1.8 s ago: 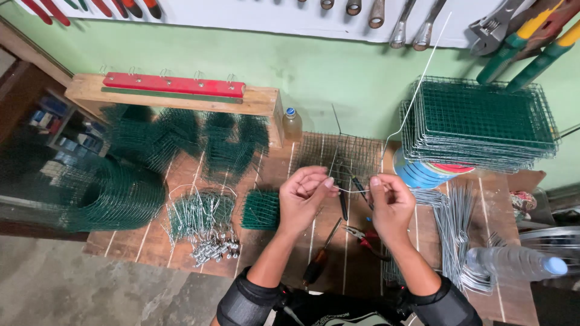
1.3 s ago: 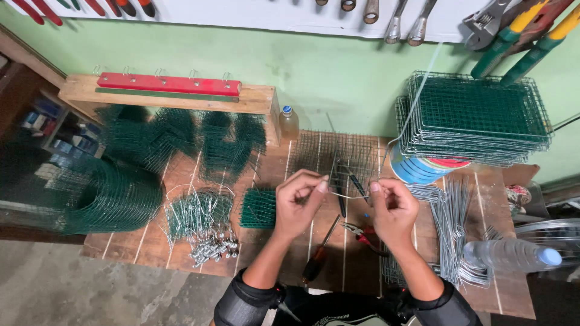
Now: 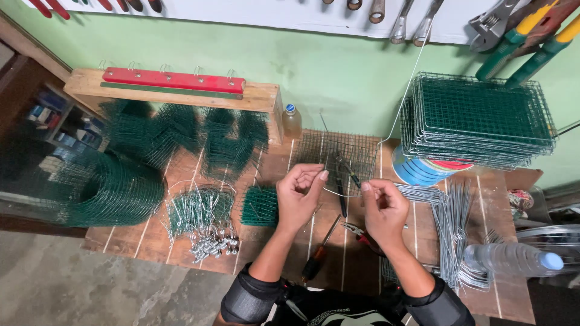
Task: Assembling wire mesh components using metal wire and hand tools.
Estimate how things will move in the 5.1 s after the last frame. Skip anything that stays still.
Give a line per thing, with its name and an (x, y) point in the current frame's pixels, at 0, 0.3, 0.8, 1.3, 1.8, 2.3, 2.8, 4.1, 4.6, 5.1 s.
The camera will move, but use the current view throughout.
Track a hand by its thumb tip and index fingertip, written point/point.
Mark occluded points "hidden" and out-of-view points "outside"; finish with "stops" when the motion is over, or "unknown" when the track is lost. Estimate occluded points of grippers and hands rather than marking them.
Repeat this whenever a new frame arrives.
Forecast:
small wire mesh piece: (331, 172) (329, 170) (331, 172) (333, 175) (330, 174) (330, 174) (334, 173) (342, 173) (342, 174) (342, 196)
left hand: (324, 174)/(322, 168) (323, 174)/(320, 171) (322, 184)/(327, 180) (324, 178)/(330, 178) (325, 174)/(324, 179) (327, 174)/(326, 171) (327, 174)/(329, 167) (329, 161)/(332, 163) (329, 165)/(329, 165) (330, 179)/(338, 177)
right hand: (364, 186)/(366, 186) (361, 189)/(363, 189) (363, 193)/(366, 192) (366, 192)/(369, 192) (361, 194)/(364, 194) (363, 193)/(366, 194) (364, 191)/(366, 192) (368, 184)/(371, 184) (368, 184)/(368, 187) (368, 196)/(362, 198)

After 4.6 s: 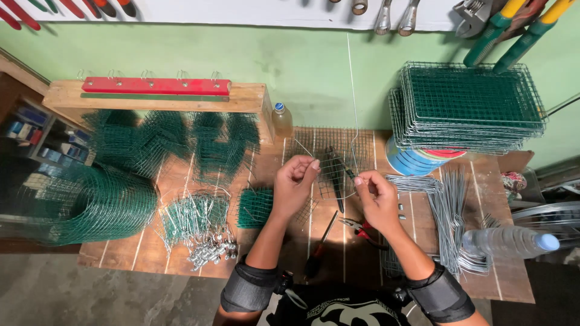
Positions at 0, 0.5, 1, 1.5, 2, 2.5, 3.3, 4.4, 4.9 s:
long bent silver wire: (357, 183) (358, 195) (359, 195) (364, 196) (365, 195) (368, 190) (372, 186) (378, 202) (364, 162)
small wire mesh piece: (330, 172) (332, 195) (337, 192) (342, 194) (342, 192) (344, 187) (353, 182) hidden (363, 179)
left hand: (316, 164)/(317, 164) (318, 178)/(327, 176) (328, 186)/(340, 182) (331, 189)/(341, 178) (332, 190)/(341, 179) (332, 187)/(341, 177) (333, 190)/(336, 179) (350, 206)/(353, 193) (332, 190)/(343, 185)
right hand: (358, 180)/(358, 183) (359, 191)/(353, 194) (359, 200)/(357, 199) (364, 197)/(362, 196) (364, 195)/(364, 195) (369, 190)/(365, 188) (374, 186)/(370, 189) (384, 198)/(385, 194) (383, 195)/(387, 174)

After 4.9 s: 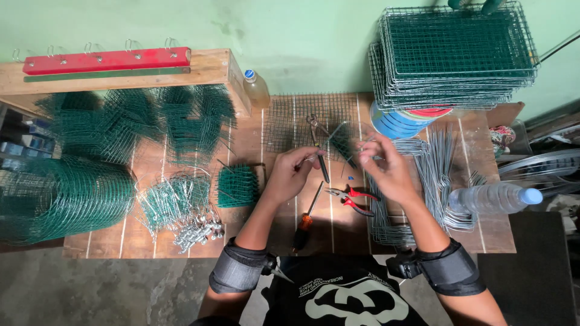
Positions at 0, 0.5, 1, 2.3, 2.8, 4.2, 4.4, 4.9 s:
long bent silver wire: (343, 125) (352, 100) (337, 102) (277, 210) (262, 217) (268, 147) (267, 147) (273, 151)
small wire mesh piece: (343, 143) (330, 137) (325, 138) (281, 200) (267, 199) (279, 190) (278, 194) (276, 187)
orange-handled screwdriver: (306, 218) (306, 218) (306, 218) (306, 218) (305, 220) (353, 185) (350, 190) (366, 203)
left hand: (311, 158)/(322, 152) (308, 147)/(317, 142) (308, 154)/(309, 139) (290, 180)/(299, 179) (276, 176)/(284, 173) (309, 172)/(312, 160) (309, 178)/(310, 172) (311, 191)/(316, 181)
right hand: (364, 158)/(367, 136) (347, 158)/(343, 149) (348, 155)/(344, 149) (330, 197)/(324, 193) (304, 218)/(311, 211) (365, 197)/(397, 177) (370, 205)/(393, 179) (391, 223)/(394, 195)

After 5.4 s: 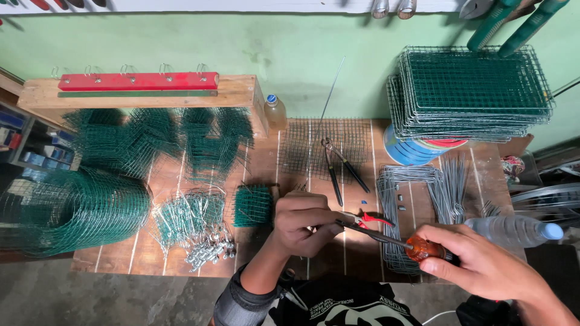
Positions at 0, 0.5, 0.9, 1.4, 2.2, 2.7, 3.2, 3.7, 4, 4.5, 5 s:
long bent silver wire: (309, 172) (311, 174) (296, 174) (284, 171) (300, 171) (291, 170) (315, 169) (347, 176) (330, 181) (305, 177) (279, 179)
orange-handled screwdriver: (410, 246) (410, 244) (413, 224) (411, 213) (409, 238) (415, 227) (421, 235) (418, 250) (416, 250) (411, 247) (408, 235)
left hand: (338, 225)/(343, 215) (339, 233)/(343, 226) (336, 220)/(341, 210) (338, 217)/(341, 203) (337, 228)/(341, 220) (328, 222)/(339, 212) (350, 245)/(346, 224) (352, 261)/(349, 239) (350, 263)/(352, 238) (350, 261)/(348, 241) (349, 248)/(347, 225)
right hand: (421, 263)/(415, 248) (421, 265)/(410, 236) (407, 244)/(413, 221) (409, 228)/(420, 211) (417, 264)/(413, 241) (423, 249)/(430, 225) (425, 265)/(428, 232) (430, 277)/(421, 245) (439, 276)/(424, 246) (435, 280)/(423, 248) (428, 269)/(417, 242)

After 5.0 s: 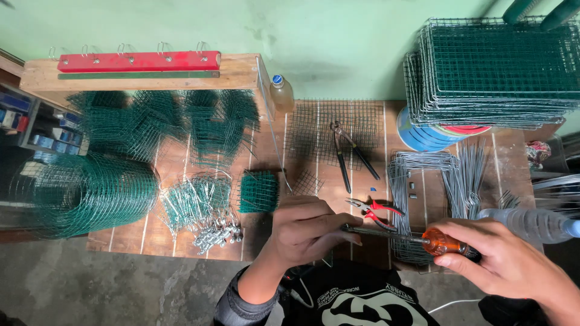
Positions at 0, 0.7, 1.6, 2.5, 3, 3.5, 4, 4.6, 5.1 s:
long bent silver wire: (283, 168) (292, 163) (300, 160) (304, 163) (319, 165) (319, 164) (323, 164) (324, 165) (343, 168)
orange-handled screwdriver: (424, 241) (419, 240) (422, 230) (422, 242) (420, 240) (424, 238) (427, 228) (416, 236) (424, 246)
left hand: (356, 242)/(355, 219) (351, 238)/(344, 224) (355, 232)/(353, 222) (352, 243)/(361, 227) (352, 240)/(358, 226) (342, 226)/(361, 225) (347, 230)/(367, 222) (358, 236)/(361, 224) (365, 255)/(368, 233)
right hand: (439, 261)/(429, 232) (433, 261)/(430, 229) (426, 224)/(442, 210) (434, 260)/(433, 228) (431, 255)/(431, 224) (434, 251)/(438, 224) (437, 215)/(448, 205) (424, 251)/(425, 224) (432, 266)/(425, 233)

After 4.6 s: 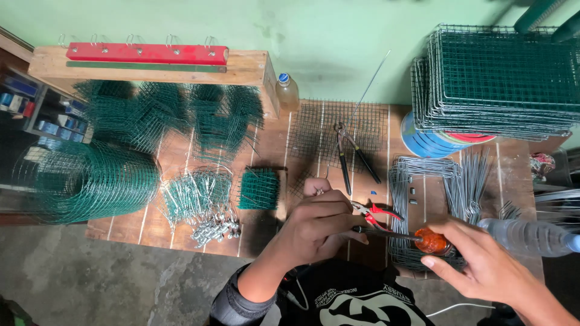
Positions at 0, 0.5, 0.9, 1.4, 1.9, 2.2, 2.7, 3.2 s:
long bent silver wire: (330, 163) (349, 168) (354, 164) (353, 161) (343, 145) (343, 145) (332, 154) (318, 158)
small wire mesh piece: (303, 184) (304, 186) (311, 184) (333, 187) (332, 183) (333, 181) (325, 185) (311, 187)
orange-handled screwdriver: (418, 239) (424, 249) (433, 250) (438, 248) (438, 233) (435, 230) (437, 224) (433, 221)
left hand: (360, 236)/(364, 224) (367, 255)/(371, 233) (371, 259)/(383, 238) (377, 258)/(388, 235) (364, 234)/(388, 214) (379, 237)/(379, 207) (377, 223)/(378, 208) (377, 225)/(382, 201)
right hand: (425, 255)/(427, 228) (432, 270)/(427, 236) (443, 268)/(442, 233) (438, 256)/(445, 233) (439, 225)/(456, 217) (439, 222)/(457, 214) (445, 218)/(460, 205) (433, 220)/(450, 204)

